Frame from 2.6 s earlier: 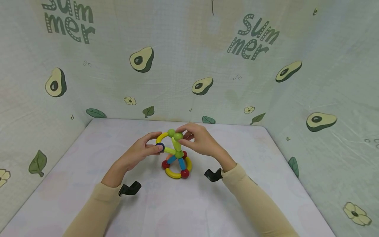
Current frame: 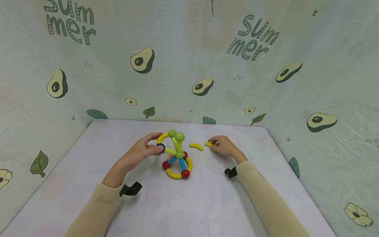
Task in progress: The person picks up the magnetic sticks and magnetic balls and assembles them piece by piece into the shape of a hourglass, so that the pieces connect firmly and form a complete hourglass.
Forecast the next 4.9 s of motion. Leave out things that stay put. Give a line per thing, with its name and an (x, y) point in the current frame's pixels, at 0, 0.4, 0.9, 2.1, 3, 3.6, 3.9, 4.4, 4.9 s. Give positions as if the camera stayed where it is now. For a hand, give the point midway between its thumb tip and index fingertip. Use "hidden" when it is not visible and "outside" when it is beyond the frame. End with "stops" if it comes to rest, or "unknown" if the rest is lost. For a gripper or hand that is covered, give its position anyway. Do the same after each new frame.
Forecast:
curved yellow magnetic stick: (210, 145) (209, 146) (207, 142) (187, 124) (181, 122) (185, 124) (186, 125) (186, 126) (185, 128)
right hand: (211, 146) (210, 147) (208, 144) (184, 123) (179, 121) (183, 123) (184, 124) (184, 126) (183, 129)

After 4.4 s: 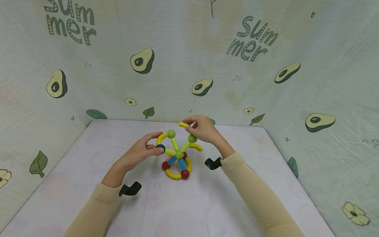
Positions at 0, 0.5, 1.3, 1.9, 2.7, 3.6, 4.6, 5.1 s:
curved yellow magnetic stick: (186, 126) (185, 128) (182, 131) (182, 131) (180, 133) (178, 133) stops
left hand: (162, 143) (163, 143) (163, 143) (164, 144) (167, 145) (169, 148) stops
right hand: (184, 126) (183, 129) (180, 131) (184, 135) stops

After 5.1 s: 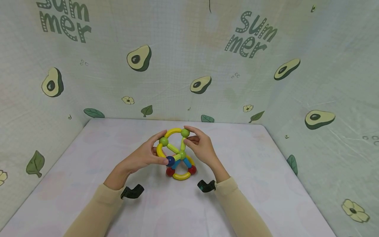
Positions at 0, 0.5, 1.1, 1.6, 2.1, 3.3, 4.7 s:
curved yellow magnetic stick: (194, 144) (194, 144) (194, 144) (194, 144) (193, 145) (193, 134) (191, 138)
right hand: (184, 135) (188, 135) (197, 141) (196, 142) (194, 146) (194, 135) (191, 134)

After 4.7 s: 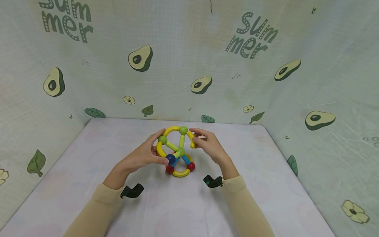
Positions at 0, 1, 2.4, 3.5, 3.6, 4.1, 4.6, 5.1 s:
curved yellow magnetic stick: (172, 129) (173, 129) (174, 130) (176, 130) (176, 130) (182, 127) stops
curved yellow magnetic stick: (192, 138) (191, 141) (189, 144) (189, 147) (190, 147) (196, 144) stops
left hand: (167, 145) (169, 144) (172, 142) (171, 141) (172, 141) (179, 137) stops

